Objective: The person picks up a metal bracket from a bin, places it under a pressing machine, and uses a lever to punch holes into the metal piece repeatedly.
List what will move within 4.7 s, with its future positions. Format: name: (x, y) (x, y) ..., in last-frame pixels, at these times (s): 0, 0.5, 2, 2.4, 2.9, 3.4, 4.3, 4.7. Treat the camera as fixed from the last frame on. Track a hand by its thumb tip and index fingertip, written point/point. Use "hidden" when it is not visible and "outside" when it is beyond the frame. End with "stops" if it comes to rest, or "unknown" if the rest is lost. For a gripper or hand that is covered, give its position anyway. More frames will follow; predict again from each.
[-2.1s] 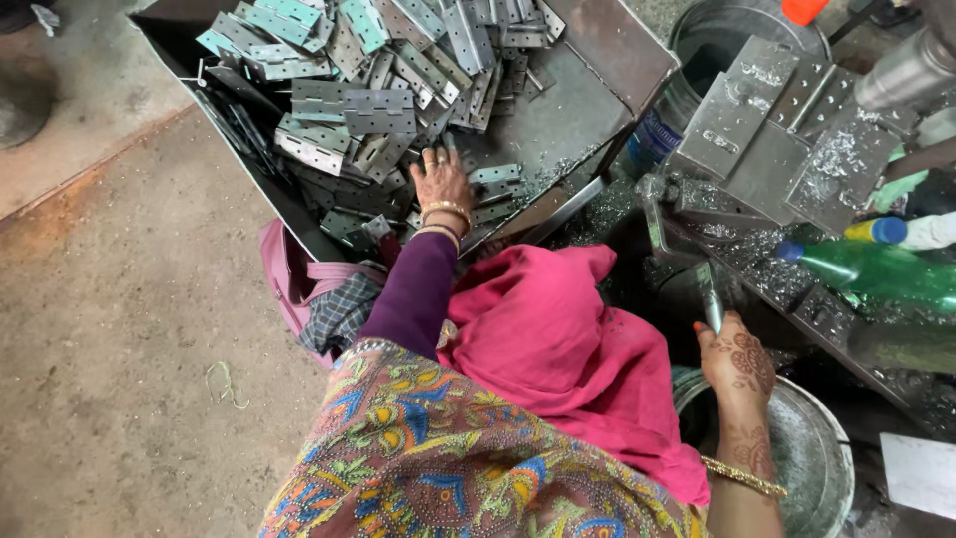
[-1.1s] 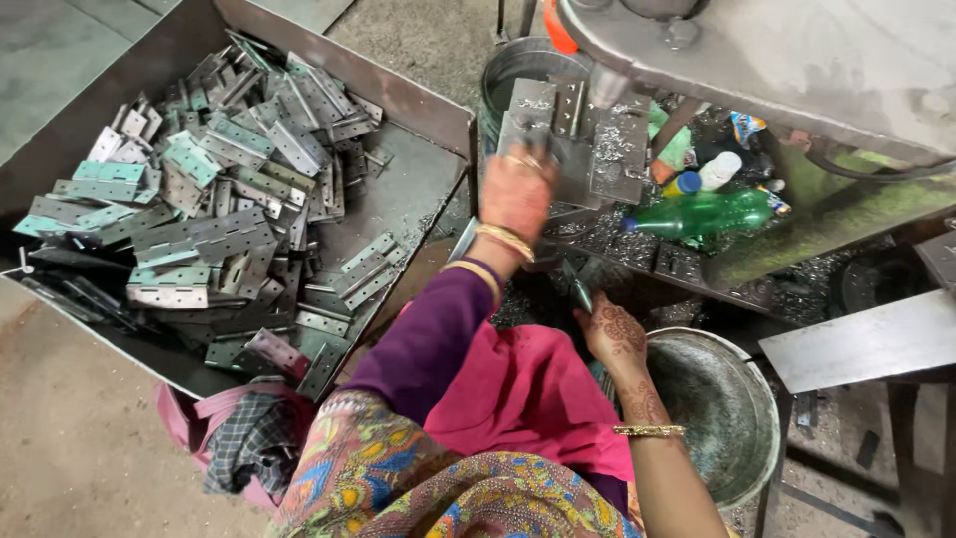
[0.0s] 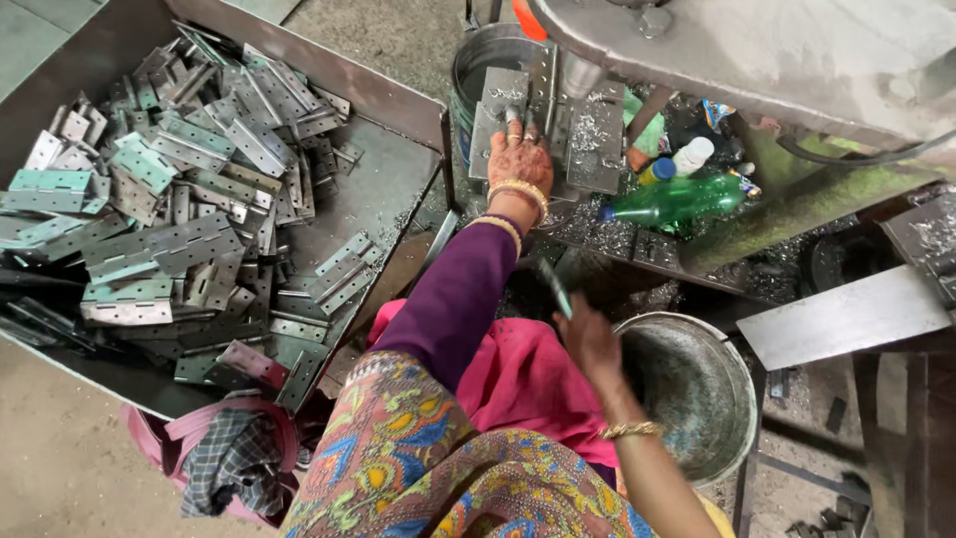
metal lever handle: (557, 291) (544, 294) (549, 268) (547, 298) (553, 282) (552, 270) (541, 268) (577, 257)
small stack of steel hinges: (521, 124) (508, 126) (506, 157) (509, 150) (515, 139) (514, 136) (519, 100) hidden
left hand: (540, 161)/(535, 147) (535, 164)/(531, 152) (518, 202)/(519, 183) (531, 177)/(529, 167) (530, 182)/(525, 173) (532, 168)/(527, 163) (525, 144)/(517, 122) (466, 177)/(469, 151)
right hand: (557, 314)/(574, 309) (547, 320)/(563, 312) (554, 282)/(561, 282) (545, 322)/(565, 306) (551, 306)/(571, 297) (562, 292)/(572, 292) (546, 299)/(567, 290) (571, 270)/(591, 255)

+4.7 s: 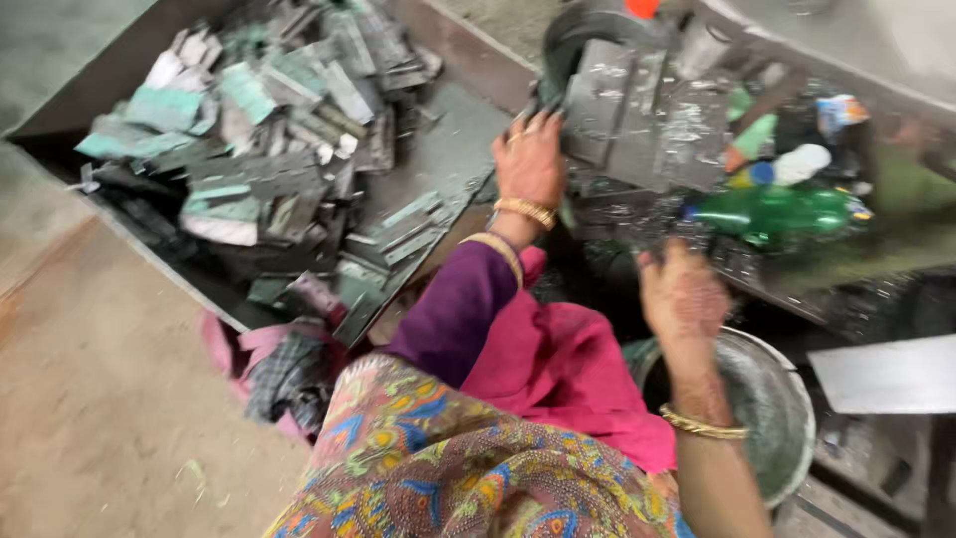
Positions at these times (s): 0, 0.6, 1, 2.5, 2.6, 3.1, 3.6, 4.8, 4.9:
metal lever handle: (651, 245) (619, 229) (615, 219) (614, 278) (612, 273) (612, 269) (585, 278) (563, 228) (573, 241)
small stack of steel hinges: (409, 218) (399, 263) (451, 219) (615, 106) (610, 112) (618, 91) (592, 83) (606, 123) (599, 113)
left hand: (542, 152)/(548, 126) (379, 271)/(375, 257) (446, 188)/(447, 167) (603, 160)/(603, 142) (602, 151)/(598, 146) (608, 133)/(607, 117) (579, 129)/(571, 124) (560, 118)/(555, 89) (558, 152)/(551, 131)
right hand: (644, 258)/(666, 245) (626, 230)/(639, 234) (615, 227)/(623, 231) (604, 302)/(626, 303) (612, 295)/(631, 298) (605, 294)/(624, 291) (582, 304)/(601, 298) (579, 251)/(576, 258) (597, 257)/(597, 267)

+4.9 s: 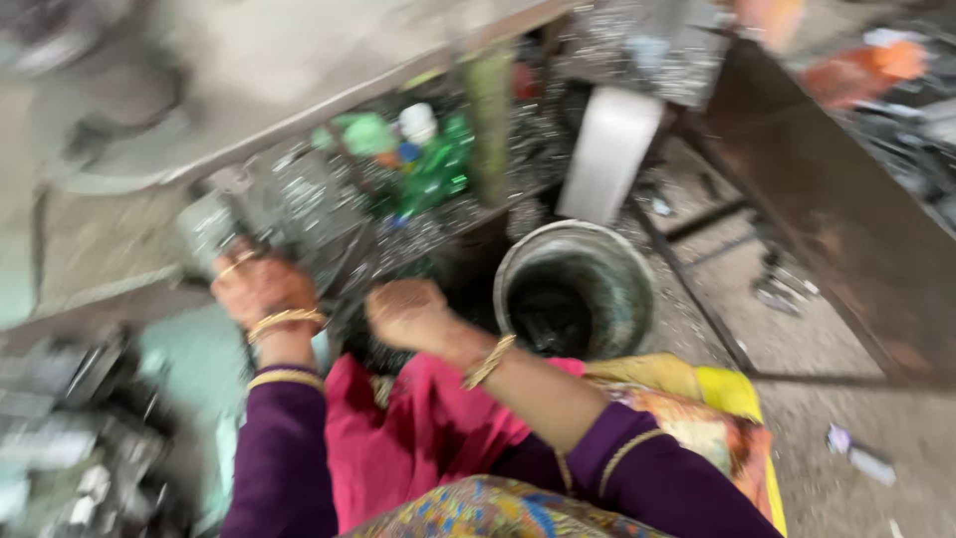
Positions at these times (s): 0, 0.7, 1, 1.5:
metal lever handle: (361, 317) (443, 313) (448, 289) (435, 303)
small stack of steel hinges: (243, 247) (276, 234) (295, 219) (278, 223)
left hand: (288, 269)/(268, 260) (335, 252)/(323, 238) (335, 231)/(325, 221) (318, 236)/(311, 219)
right hand: (385, 313)/(394, 318) (457, 332)/(465, 320) (453, 309)/(469, 289) (451, 325)/(465, 306)

